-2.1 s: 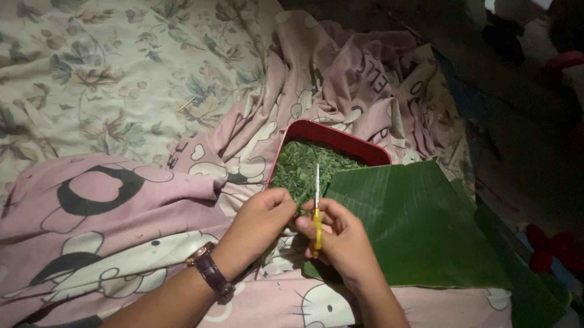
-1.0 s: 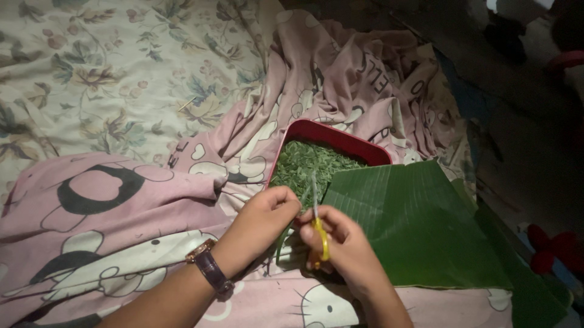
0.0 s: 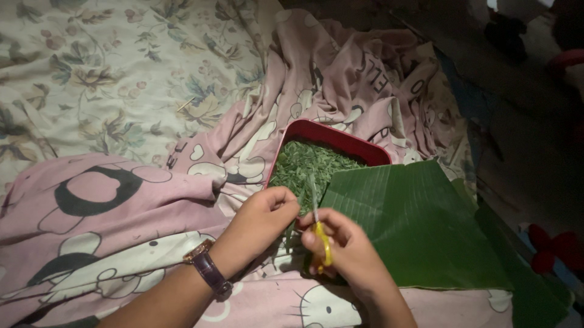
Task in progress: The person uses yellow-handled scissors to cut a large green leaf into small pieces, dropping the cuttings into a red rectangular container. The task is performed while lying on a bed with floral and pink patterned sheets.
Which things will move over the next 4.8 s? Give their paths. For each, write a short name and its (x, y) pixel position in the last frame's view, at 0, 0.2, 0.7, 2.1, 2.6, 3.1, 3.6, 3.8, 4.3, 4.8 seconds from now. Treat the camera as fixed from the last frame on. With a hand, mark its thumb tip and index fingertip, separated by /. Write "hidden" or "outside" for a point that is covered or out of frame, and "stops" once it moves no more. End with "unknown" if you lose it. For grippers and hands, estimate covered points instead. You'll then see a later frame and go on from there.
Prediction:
narrow green leaf strip: (294, 222) (296, 222) (297, 219) (299, 216) (309, 212) (309, 211) (304, 205) stops
left hand: (296, 207)/(296, 216) (298, 207)/(298, 216) (295, 207)/(296, 217) (297, 209)/(296, 217) (304, 213)/(306, 215) (307, 212)/(307, 214) (299, 202)/(300, 209) stops
right hand: (304, 236)/(302, 227) (298, 240)/(299, 227) (305, 236)/(304, 226) (297, 245)/(298, 228) (306, 232)/(308, 221) (301, 232)/(305, 221) (305, 226)/(309, 219) (309, 223)/(310, 221) (311, 219)/(309, 217) (312, 220)/(306, 217)

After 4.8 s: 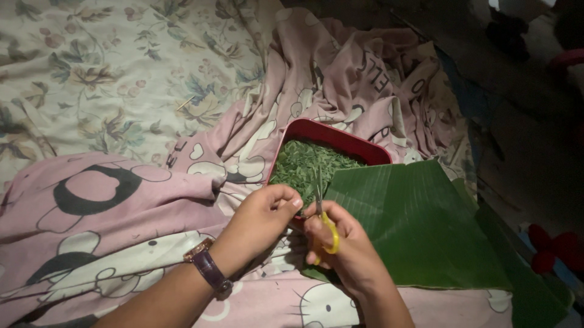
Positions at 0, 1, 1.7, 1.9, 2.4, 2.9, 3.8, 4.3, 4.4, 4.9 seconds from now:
yellow-handled scissors: (322, 214) (312, 225) (311, 232) (310, 232) (315, 232) (313, 232) (329, 283) (315, 308) (318, 305) (313, 296)
large green banana leaf: (406, 228) (406, 228) (406, 228) (406, 228) (406, 228) (406, 228) (400, 224) stops
left hand: (299, 204)/(300, 208) (298, 201)/(301, 208) (296, 198)/(294, 207) (298, 196)/(296, 205) (289, 187)/(296, 193) (302, 194)/(309, 207) (302, 246)/(288, 258) (311, 248)/(303, 248) (314, 250)/(306, 248) (311, 249)/(300, 250)
right hand: (312, 220)/(307, 217) (298, 243)/(300, 228) (297, 255)/(300, 236) (296, 255)/(299, 235) (295, 248)/(302, 231) (299, 245)/(297, 231) (315, 299)/(316, 284) (305, 321)/(307, 320) (304, 320)/(307, 312) (295, 311)/(302, 297)

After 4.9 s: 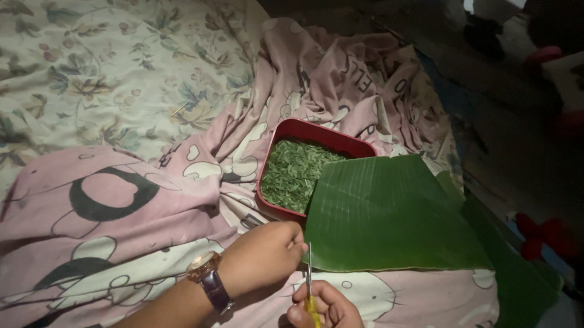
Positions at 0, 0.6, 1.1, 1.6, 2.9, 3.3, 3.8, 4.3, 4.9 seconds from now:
yellow-handled scissors: (309, 295) (322, 282) (324, 270) (317, 264) (319, 218) (328, 212) (323, 204) (326, 202) (329, 203)
narrow green leaf strip: hidden hidden hidden hidden (306, 226) (305, 240) (298, 243) (304, 222) (301, 225)
left hand: (305, 248)/(295, 249) (303, 257)/(295, 258) (298, 256)/(296, 261) (297, 257)/(295, 259) (296, 261)/(279, 261) (293, 258)/(283, 262) (304, 226)/(302, 227) (297, 217)/(295, 219) (288, 198)/(293, 217)
right hand: (292, 312)/(298, 298) (318, 281)/(307, 284) (331, 250)/(311, 268) (314, 245)/(305, 262) (319, 201)/(310, 217) (323, 194)/(320, 208) (311, 203)/(311, 213) (314, 203)/(313, 204) (321, 201)/(317, 206)

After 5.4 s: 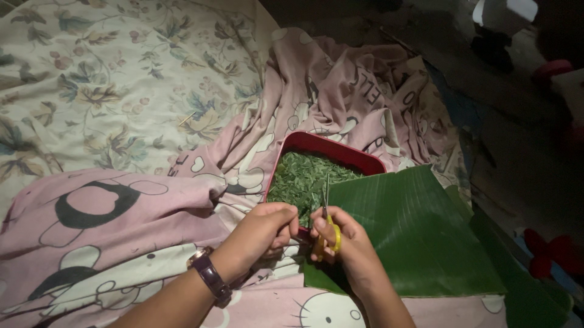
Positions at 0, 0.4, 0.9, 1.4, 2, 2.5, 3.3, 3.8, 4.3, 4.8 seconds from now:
yellow-handled scissors: (328, 218) (323, 215) (320, 216) (321, 218) (317, 219) (308, 228) (317, 225) (321, 227) (310, 230) (318, 228)
right hand: (318, 219)/(313, 219) (310, 221)/(310, 217) (306, 224)/(309, 217) (308, 224)/(309, 221) (304, 231)/(305, 222) (295, 241)/(294, 231) (304, 240)/(305, 230) (309, 242)/(310, 230) (296, 250)/(297, 235) (306, 244)/(306, 232)

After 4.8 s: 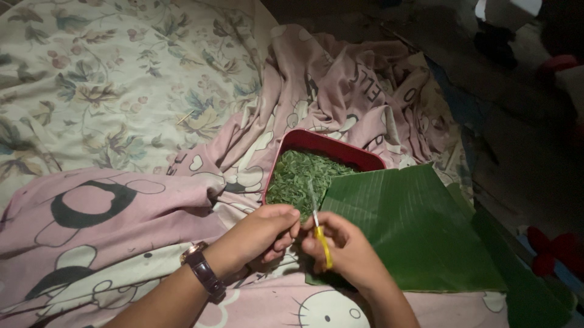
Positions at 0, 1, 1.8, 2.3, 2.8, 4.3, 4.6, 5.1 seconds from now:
narrow green leaf strip: (302, 214) (303, 215) (303, 214) (303, 215) (303, 210) (293, 204) stops
left hand: (295, 212)/(291, 233) (295, 212)/(293, 234) (296, 214)/(293, 235) (296, 213)/(292, 235) (296, 208)/(291, 229) (286, 200)/(284, 207) stops
right hand: (306, 243)/(306, 230) (305, 246)/(304, 231) (302, 256)/(298, 236) (311, 243)/(307, 231) (308, 249)/(304, 231) (300, 244)/(303, 232) (298, 250)/(301, 235) (300, 250)/(302, 237)

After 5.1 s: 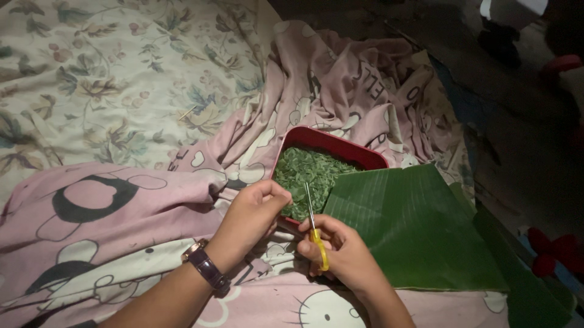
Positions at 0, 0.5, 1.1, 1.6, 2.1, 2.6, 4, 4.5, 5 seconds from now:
yellow-handled scissors: (314, 230) (312, 230) (307, 232) (305, 235) (308, 234) (308, 235) (317, 230) (352, 274) (320, 316)
left hand: (286, 195)/(286, 203) (285, 194)/(286, 201) (287, 195)/(287, 201) (289, 197)/(290, 203) (292, 201)/(291, 208) (292, 200)/(288, 208) (288, 196)/(285, 199) (310, 253)/(298, 263) (310, 260)/(304, 266)
right hand: (300, 246)/(302, 233) (302, 243)/(299, 233) (295, 248)/(299, 237) (290, 251)/(295, 238) (294, 253)/(297, 238) (293, 256)/(296, 238) (301, 242)/(305, 235) (334, 285)/(338, 272) (311, 327)/(310, 324)

